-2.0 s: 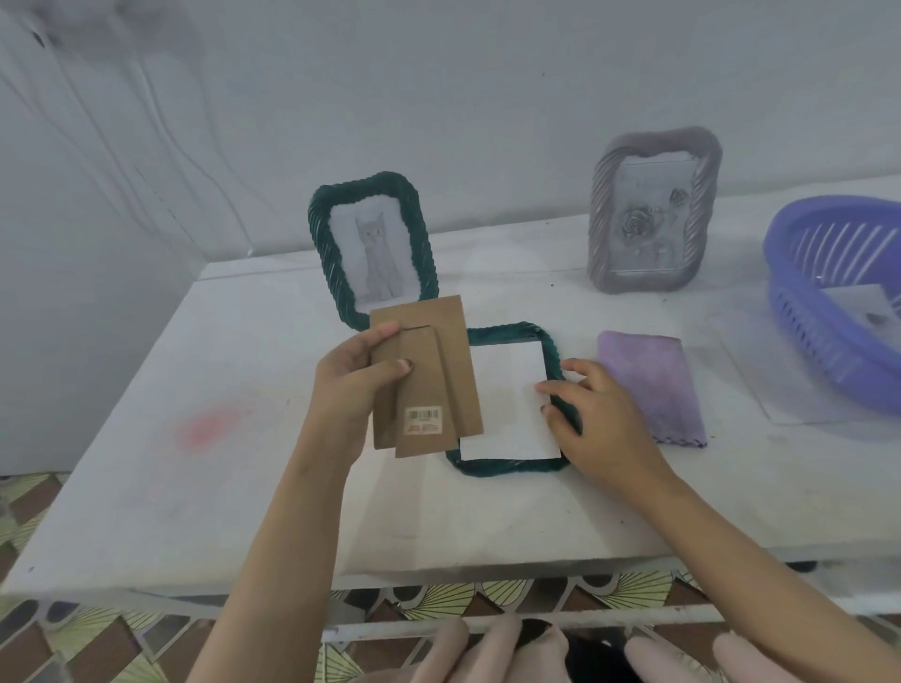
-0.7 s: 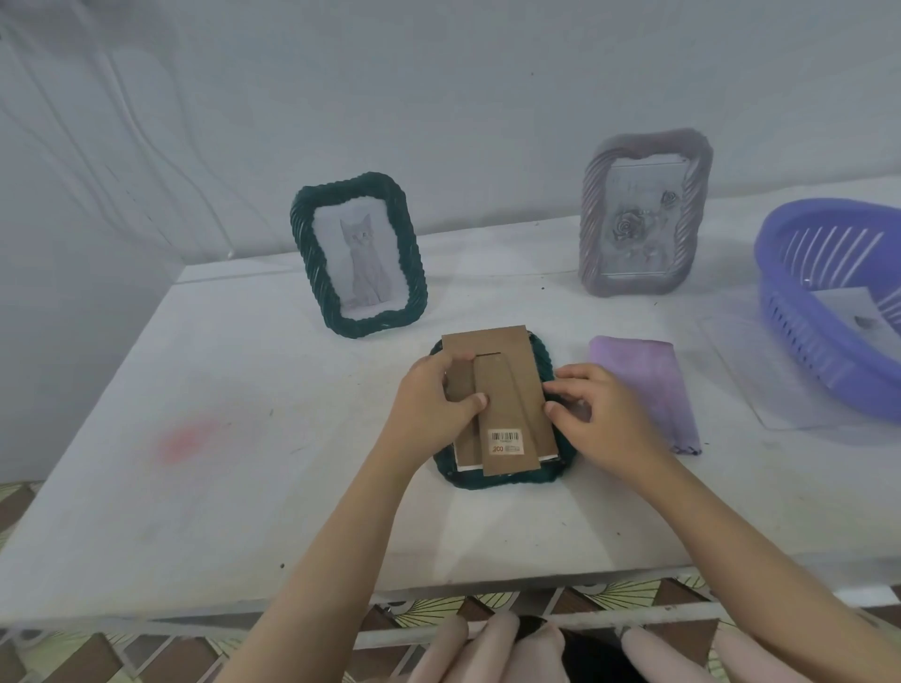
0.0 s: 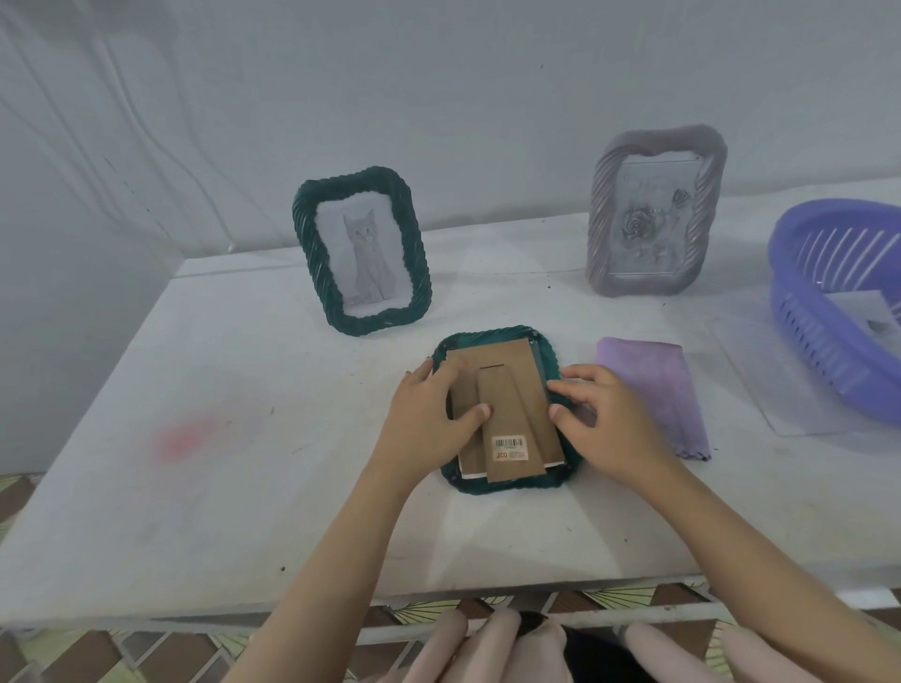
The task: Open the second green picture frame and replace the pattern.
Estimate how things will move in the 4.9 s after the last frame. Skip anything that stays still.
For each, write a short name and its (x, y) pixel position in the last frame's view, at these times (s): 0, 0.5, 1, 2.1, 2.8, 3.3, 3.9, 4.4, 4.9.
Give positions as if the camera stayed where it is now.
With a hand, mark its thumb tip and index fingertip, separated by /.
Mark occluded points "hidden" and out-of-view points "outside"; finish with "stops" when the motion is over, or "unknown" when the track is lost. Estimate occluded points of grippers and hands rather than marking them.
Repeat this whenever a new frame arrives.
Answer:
left hand: (486, 400)/(468, 351) (479, 399)/(460, 352) (478, 408)/(459, 361) (478, 477)/(453, 371) (463, 453)/(448, 376) (467, 409)/(453, 358) (468, 405)/(455, 357) (463, 413)/(459, 364) (445, 370)/(437, 330)
right hand: (549, 402)/(545, 375) (546, 407)/(537, 375) (541, 405)/(536, 370) (542, 469)/(538, 380) (560, 430)/(539, 405) (536, 385)/(536, 351) (535, 366)/(536, 340) (529, 366)/(526, 341) (521, 358)/(520, 319)

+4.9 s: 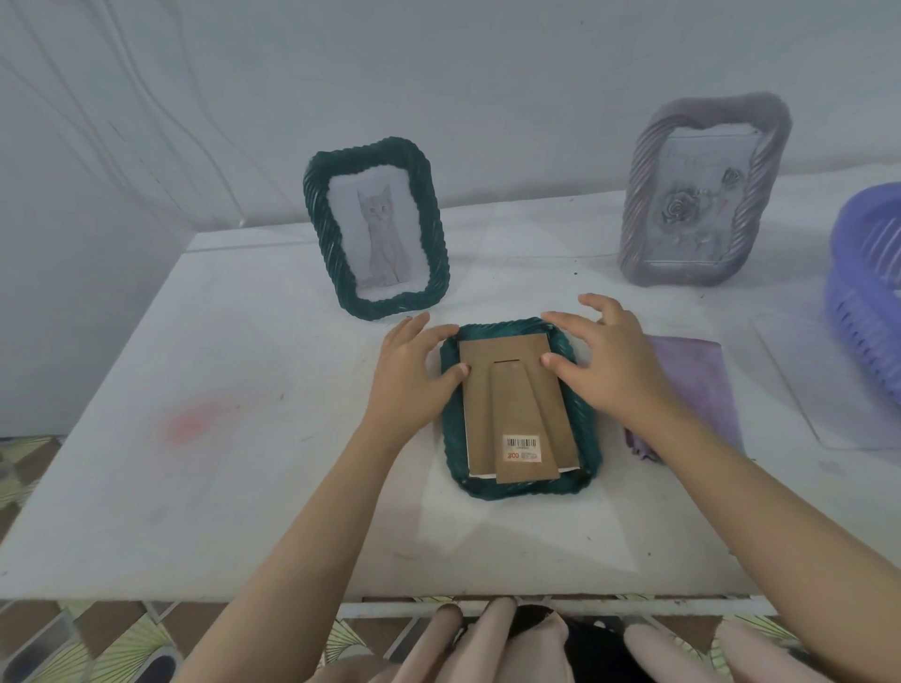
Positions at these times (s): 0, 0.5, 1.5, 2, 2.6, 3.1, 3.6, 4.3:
left hand: (462, 361)/(455, 318) (463, 363)/(463, 321) (463, 365)/(468, 337) (471, 460)/(489, 432) (481, 480)/(501, 422) (485, 477)/(497, 437) (477, 458)/(497, 433) (520, 469)/(509, 414)
right hand: (544, 352)/(544, 309) (543, 353)/(542, 314) (541, 355)/(534, 326) (579, 470)/(555, 426) (573, 478)/(557, 427) (570, 475)/(558, 440) (571, 460)/(561, 437) (566, 417)/(582, 354)

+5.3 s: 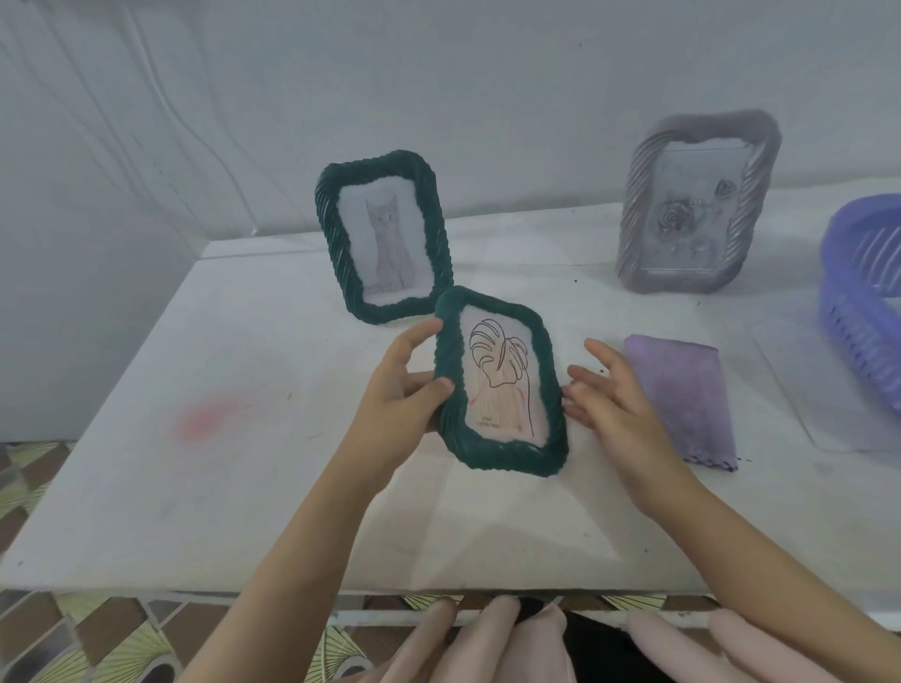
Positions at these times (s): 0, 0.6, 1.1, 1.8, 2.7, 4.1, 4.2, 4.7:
green picture frame with leaf drawing: (500, 382) (518, 400) (518, 406) stops
purple cloth: (681, 399) (681, 399) (672, 375) (570, 350) (504, 393) (507, 377) (502, 404) (533, 428)
left hand: (445, 380)/(451, 324) (453, 408)/(451, 369) (476, 435)/(469, 376) (493, 479)/(437, 350) (493, 477)/(432, 352) stops
right hand: (568, 379)/(575, 334) (575, 404)/(578, 353) (619, 386)/(642, 340) (576, 363)/(564, 303) (515, 416)/(486, 380) (499, 407)/(479, 362) (495, 436)/(471, 393) (526, 449)/(523, 405)

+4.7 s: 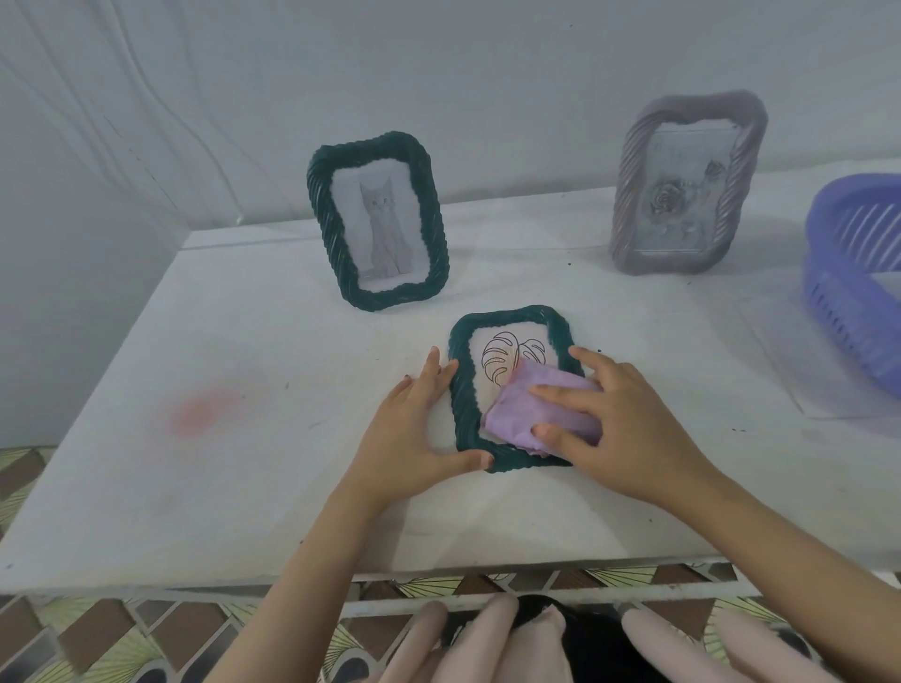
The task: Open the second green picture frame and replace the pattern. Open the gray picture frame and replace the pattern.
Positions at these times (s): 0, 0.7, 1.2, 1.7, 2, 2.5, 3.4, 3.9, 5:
green picture frame with leaf drawing: (520, 387) (522, 389) (523, 386) (528, 369) (541, 337) (554, 260) (533, 201) stops
purple cloth: (538, 407) (643, 364) (685, 381) stops
gray picture frame: (687, 183) (687, 183) (687, 183) (687, 183) (687, 183) (687, 183) (687, 183) (687, 183) (717, 161)
left hand: (496, 455)/(438, 340) (500, 455)/(450, 345) (500, 454)/(467, 350) (458, 355)/(441, 328) (468, 321)/(454, 291) (482, 230)/(508, 213) (475, 163)/(464, 106) (482, 181)/(466, 149) (635, 207)/(663, 125)
right hand: (532, 427)/(527, 385) (622, 373)/(635, 345) (574, 383)/(581, 330) (586, 374)/(585, 295) (601, 283)/(605, 228) (632, 188)/(604, 159) (587, 155)/(595, 107) (597, 172)/(606, 139) (789, 179)/(822, 113)

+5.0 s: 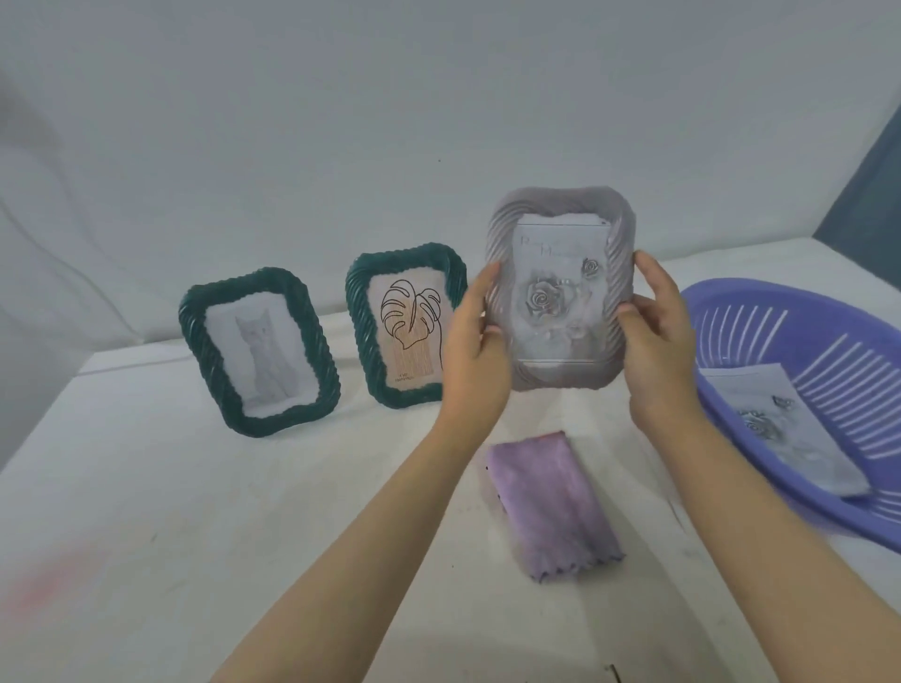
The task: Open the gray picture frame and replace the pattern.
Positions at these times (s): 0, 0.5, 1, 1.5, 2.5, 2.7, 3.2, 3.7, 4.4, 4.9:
gray picture frame: (560, 289) (455, 470) (398, 482) (360, 533) (399, 551) (400, 555) (382, 568) (399, 554) (401, 551) (383, 566)
brown cardboard frame backing: hidden hidden hidden (363, 534) (395, 550) (396, 553) (380, 572) (397, 558) (400, 555) (383, 567)
left hand: (488, 337)/(498, 264) (371, 517)/(377, 433) (449, 538)/(418, 452) (291, 508)/(287, 466) (310, 575)/(303, 513) (314, 571)/(313, 517) (351, 621)/(386, 590) (368, 529)/(361, 505) (371, 534)/(351, 471) (358, 616)/(362, 551)
right hand: (625, 303)/(637, 249) (522, 465)/(521, 398) (468, 465)/(488, 395) (482, 499)/(471, 461) (456, 531)/(486, 455) (453, 534)/(475, 464) (419, 625)/(395, 583) (420, 501)/(418, 466) (419, 508)/(435, 457) (431, 606)/(417, 536)

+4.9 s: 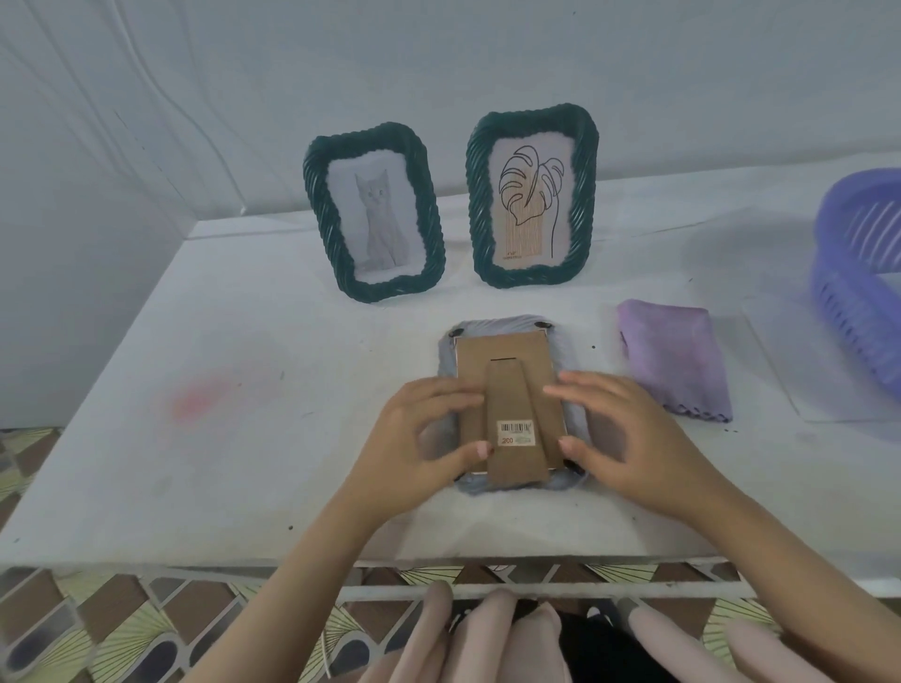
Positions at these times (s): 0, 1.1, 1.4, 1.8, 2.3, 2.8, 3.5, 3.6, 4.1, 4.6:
brown cardboard frame backing: (510, 406) (512, 412) (508, 413) (508, 407) (501, 399) (505, 385) (507, 396) (503, 384) (381, 384) (335, 407)
left hand: (491, 439)/(486, 393) (472, 491)/(481, 469) (473, 492)/(479, 465) (482, 447)/(454, 392) (470, 455)/(449, 384) (475, 427)/(452, 367) (477, 438)/(465, 392) (475, 433)/(459, 388) (367, 412)/(350, 369) (317, 435)/(309, 398)
right hand: (556, 440)/(540, 385) (571, 484)/(553, 458) (574, 486)/(558, 471) (562, 423)/(551, 388) (556, 419)/(543, 389) (551, 412)/(554, 367) (556, 405)/(553, 371) (555, 405)/(551, 363) (427, 396)/(419, 347) (379, 413)/(366, 387)

